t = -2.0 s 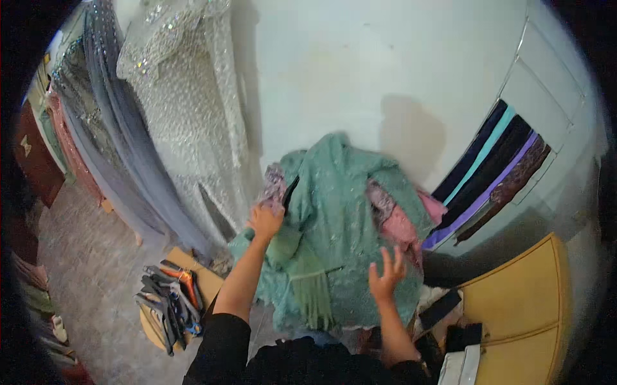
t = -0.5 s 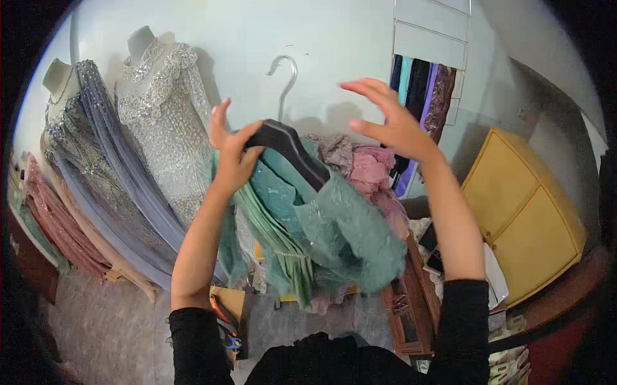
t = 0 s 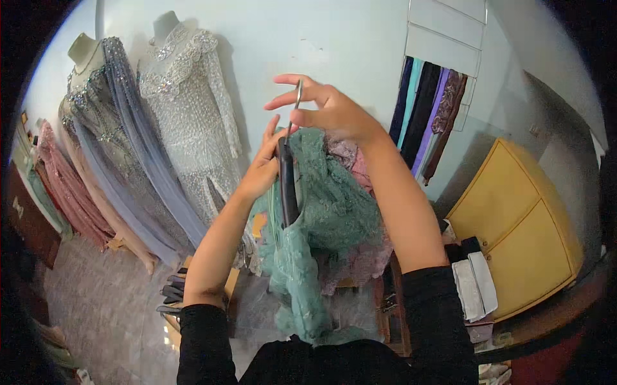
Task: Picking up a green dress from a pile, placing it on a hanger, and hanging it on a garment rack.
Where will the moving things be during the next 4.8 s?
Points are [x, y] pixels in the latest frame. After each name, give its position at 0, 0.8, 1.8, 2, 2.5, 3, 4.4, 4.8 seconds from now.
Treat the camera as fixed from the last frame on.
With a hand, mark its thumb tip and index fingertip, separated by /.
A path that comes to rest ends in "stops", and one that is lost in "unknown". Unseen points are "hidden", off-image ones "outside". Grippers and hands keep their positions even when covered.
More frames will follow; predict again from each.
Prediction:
green lace dress with sash: [299, 274] [297, 316] [290, 264] [296, 261] [326, 222] [322, 186] [311, 141] [318, 237]
black hanger with metal hook: [286, 164] [279, 201] [289, 203] [298, 196] [324, 117] [348, 68] [206, 22] [297, 171]
left hand: [289, 156]/[293, 125] [289, 189]/[285, 143] [258, 225]/[247, 212] [268, 217]/[253, 207] [288, 145]/[268, 145] [322, 75]/[295, 79] [170, 69]/[165, 56] [265, 195]/[253, 194]
right hand: [292, 117]/[280, 115] [278, 140]/[302, 130] [288, 151]/[307, 142] [298, 138]/[319, 135] [300, 263]/[297, 242] [309, 239]/[317, 219] [364, 272]/[369, 267] [346, 225]/[368, 199]

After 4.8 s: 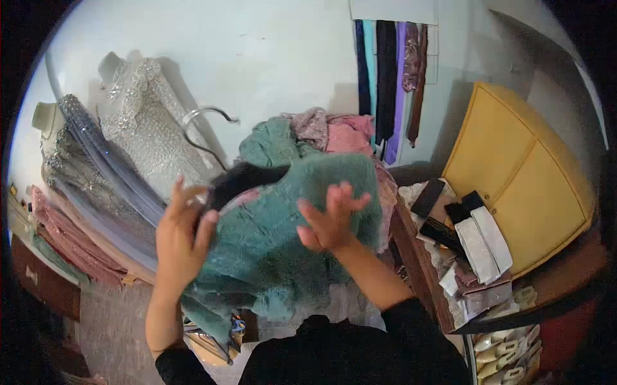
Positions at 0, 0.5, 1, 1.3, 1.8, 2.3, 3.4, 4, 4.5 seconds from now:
green lace dress with sash: [275, 241] [279, 254] [269, 279] [278, 283] [283, 271] [296, 256] [356, 312] [341, 329] outside
black hanger with metal hook: [236, 179] [228, 203] [269, 227] [288, 235] [307, 215] [357, 197] [355, 264] [359, 299] outside
left hand: [208, 212]/[201, 213] [213, 233]/[207, 234] [243, 255]/[231, 246] [235, 276]/[216, 255] [231, 250]/[201, 235] [231, 252]/[208, 242] [336, 314]/[329, 298] [367, 347]/[352, 333] outside/[385, 367]
right hand: [308, 219]/[321, 187] [372, 184]/[381, 170] [279, 242]/[284, 204] [297, 254]/[299, 228] [317, 234]/[315, 205] [364, 210]/[358, 182] [363, 274]/[368, 253] [353, 325]/[371, 323] outside

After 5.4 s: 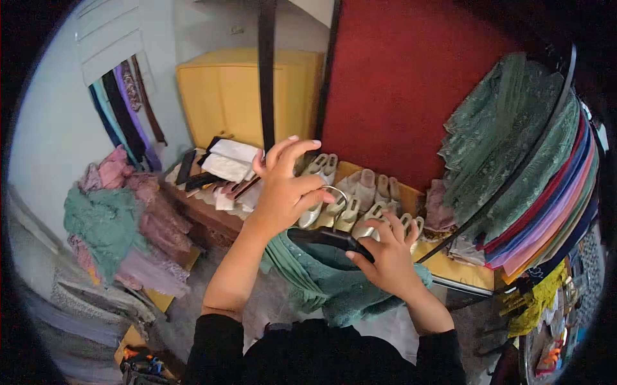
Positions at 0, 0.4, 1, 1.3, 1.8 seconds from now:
green lace dress with sash: [333, 279] [399, 229] [463, 131] [479, 113] [498, 116]
black hanger with metal hook: [330, 239] [407, 178] [495, 47] [519, 38] [535, 46]
left hand: [331, 201]/[315, 190] [366, 159]/[361, 137] [371, 148]/[366, 129] [357, 148]/[353, 129] [354, 142]/[344, 128]
right hand: [353, 257]/[364, 246] [423, 198]/[435, 190] [503, 60]/[517, 66] [524, 44]/[538, 48] [539, 49]/[550, 50]

